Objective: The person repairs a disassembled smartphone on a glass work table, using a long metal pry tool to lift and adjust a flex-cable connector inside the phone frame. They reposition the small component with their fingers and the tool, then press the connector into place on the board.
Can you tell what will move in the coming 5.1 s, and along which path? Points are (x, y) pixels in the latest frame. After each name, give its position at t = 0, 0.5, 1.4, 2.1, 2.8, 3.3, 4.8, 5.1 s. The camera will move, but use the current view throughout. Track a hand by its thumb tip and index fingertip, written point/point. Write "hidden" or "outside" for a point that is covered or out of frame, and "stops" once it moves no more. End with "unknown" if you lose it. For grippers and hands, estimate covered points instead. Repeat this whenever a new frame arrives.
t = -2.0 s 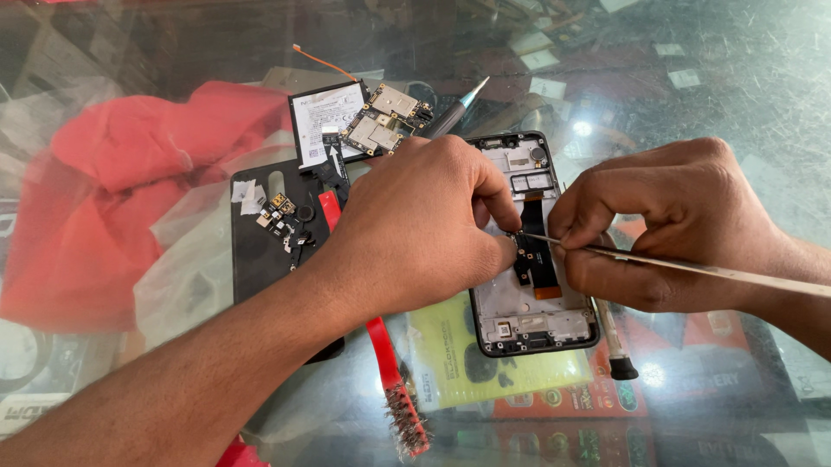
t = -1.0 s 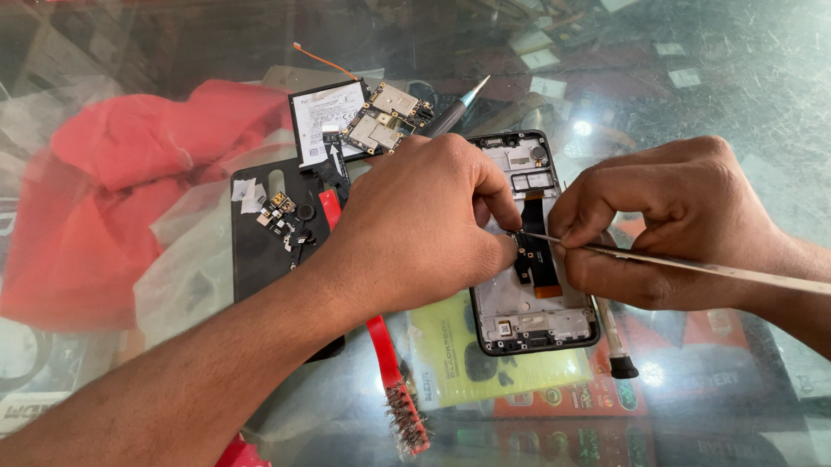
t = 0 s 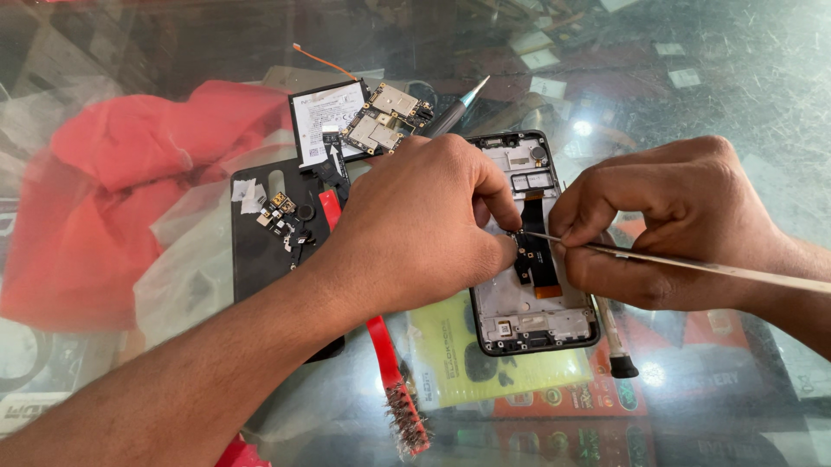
long metal pry tool: (688, 263) (688, 263) (681, 238) (690, 216) (688, 217) stops
right hand: (569, 254)/(587, 244) (569, 254)/(584, 246) (578, 237)/(584, 233) (584, 236)/(581, 221) (577, 237)/(579, 225) stops

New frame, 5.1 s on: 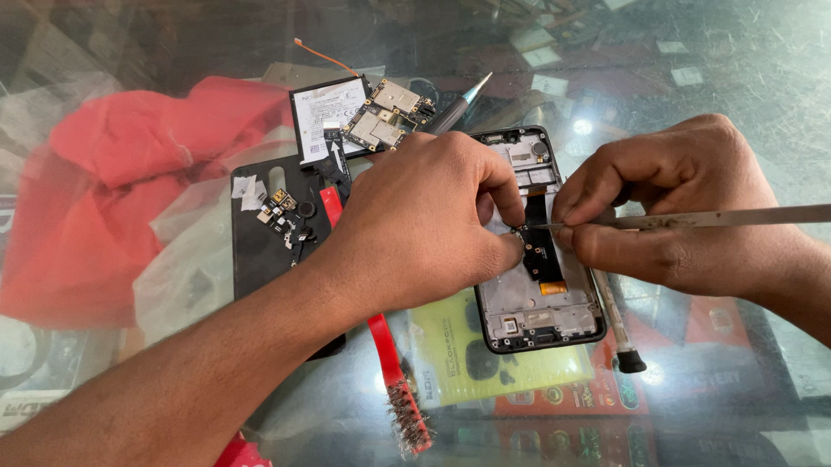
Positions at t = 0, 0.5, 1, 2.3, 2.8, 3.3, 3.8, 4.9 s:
left hand: (506, 258)/(507, 227) (496, 255)/(512, 225) (497, 243)/(502, 238) (505, 247)/(505, 244) (508, 249)/(500, 244) (506, 247)/(498, 238) stops

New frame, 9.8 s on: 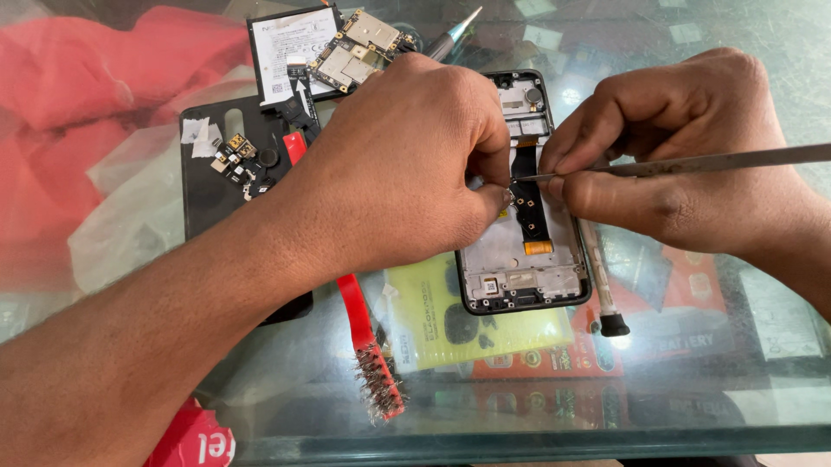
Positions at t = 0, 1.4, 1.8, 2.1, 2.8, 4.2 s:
long metal pry tool: (682, 165) (680, 166) (679, 164) (682, 161) (698, 195) (692, 247)
right hand: (562, 186)/(577, 174) (563, 187)/(576, 173) (564, 184)/(579, 172) (569, 182)/(580, 173) (593, 176)/(592, 145) (586, 222)/(605, 208)

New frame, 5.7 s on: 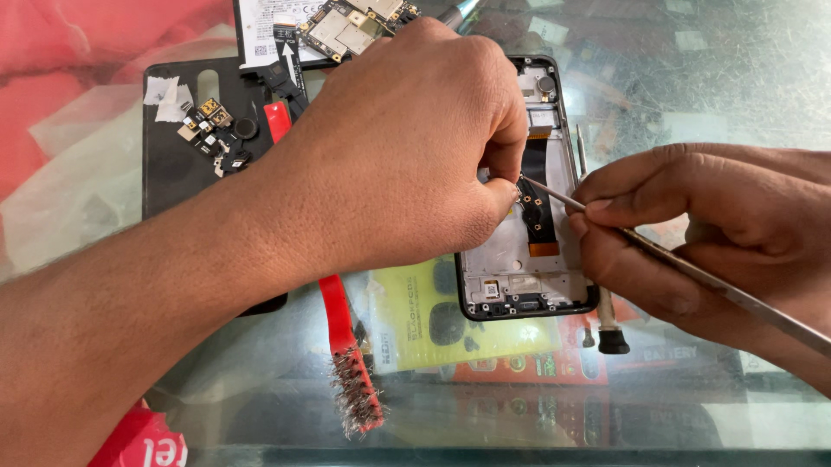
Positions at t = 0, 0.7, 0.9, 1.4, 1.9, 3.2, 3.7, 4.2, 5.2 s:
long metal pry tool: (688, 270) (638, 307) (634, 309) (694, 259) (693, 268) (753, 142) (754, 67) (746, 115) (701, 191)
left hand: (481, 178)/(483, 186) (483, 176)/(482, 190) (487, 177)/(489, 190) (490, 185)/(487, 188) (487, 185)/(486, 190) (490, 194)/(484, 190) (462, 185)/(478, 176) (479, 158)/(505, 154) (504, 188)/(495, 169)
right hand: (585, 227)/(608, 217) (555, 268)/(589, 247) (559, 285)/(580, 255) (609, 236)/(612, 224) (585, 231)/(611, 229) (698, 111)/(710, 79) (639, 40)/(626, 45) (654, 135)/(646, 131) (639, 176)/(639, 153)

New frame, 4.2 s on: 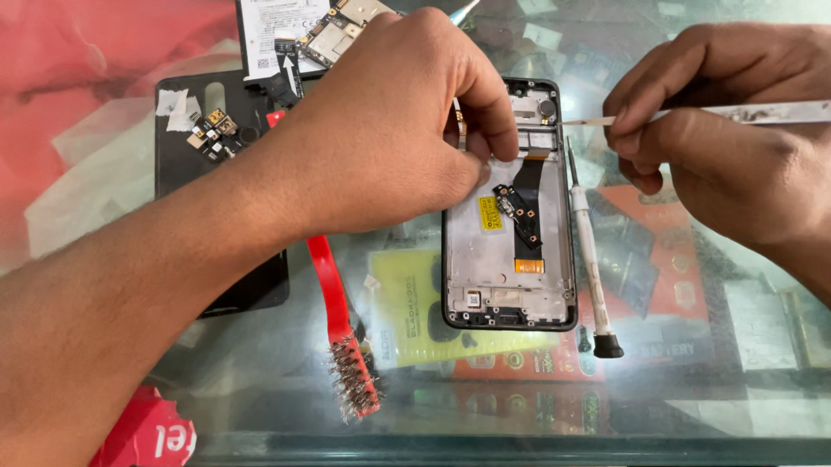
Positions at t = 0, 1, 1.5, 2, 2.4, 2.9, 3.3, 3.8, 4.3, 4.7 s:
long metal pry tool: (734, 114) (692, 189) (676, 196) (696, 180) (712, 141) (706, 157) (701, 176) (701, 182) (706, 164) (701, 176)
small black circuit board: (517, 214) (525, 198) (517, 197) (550, 174) (558, 161) (554, 163) (557, 172) (562, 177) (560, 158) (557, 163)
left hand: (473, 160)/(498, 156) (498, 189)/(489, 171) (468, 171)/(491, 159) (501, 186)/(482, 183) (519, 176)/(510, 174) (512, 168)/(506, 170) (529, 165)/(494, 180) (535, 171)/(494, 190) (534, 170)/(523, 176) (535, 163)/(517, 173)
right hand: (646, 135)/(638, 132) (632, 175)/(631, 153) (616, 192)/(602, 177) (577, 184)/(602, 175) (600, 155)/(641, 143) (589, 170)/(628, 163) (593, 185)/(626, 175) (597, 185)/(631, 180) (598, 159)/(633, 151) (592, 171)/(627, 159)

